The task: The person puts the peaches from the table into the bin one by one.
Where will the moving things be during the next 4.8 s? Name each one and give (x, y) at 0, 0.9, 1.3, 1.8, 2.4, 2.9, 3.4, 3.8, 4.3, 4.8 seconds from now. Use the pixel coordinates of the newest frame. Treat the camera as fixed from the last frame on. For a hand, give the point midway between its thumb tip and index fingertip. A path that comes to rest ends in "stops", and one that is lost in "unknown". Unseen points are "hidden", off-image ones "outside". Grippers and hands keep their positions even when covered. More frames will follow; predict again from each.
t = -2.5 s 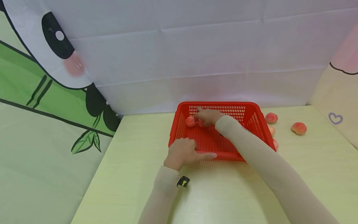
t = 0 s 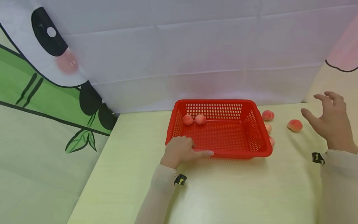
pink and yellow peach: (295, 126) (295, 126) (294, 126) (293, 129) hidden hidden hidden hidden hidden (318, 123)
right hand: (304, 104) (285, 120) (282, 125) (281, 131) (283, 130) (287, 128) (287, 121) (291, 114) (292, 110) (292, 119)

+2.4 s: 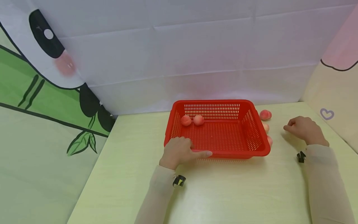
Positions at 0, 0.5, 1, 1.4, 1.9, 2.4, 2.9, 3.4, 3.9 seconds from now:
pink and yellow peach: hidden hidden hidden hidden hidden (313, 122) (318, 141) (285, 107) hidden
right hand: (281, 129) (284, 127) (284, 121) (288, 113) (289, 109) (289, 118) (282, 135) (259, 107) unknown

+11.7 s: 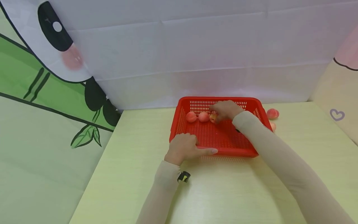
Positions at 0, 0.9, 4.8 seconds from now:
right hand: (206, 117) (255, 85) unknown

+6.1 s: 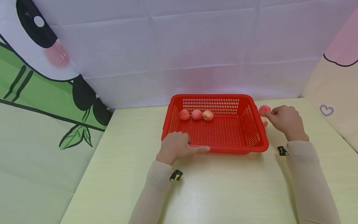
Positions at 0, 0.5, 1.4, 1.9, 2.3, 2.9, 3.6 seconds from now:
small pink peach: hidden hidden (292, 115) (306, 138) (308, 139) (287, 116) hidden
right hand: (266, 116) (266, 115) (276, 114) (280, 131) (280, 133) (261, 109) (212, 88)

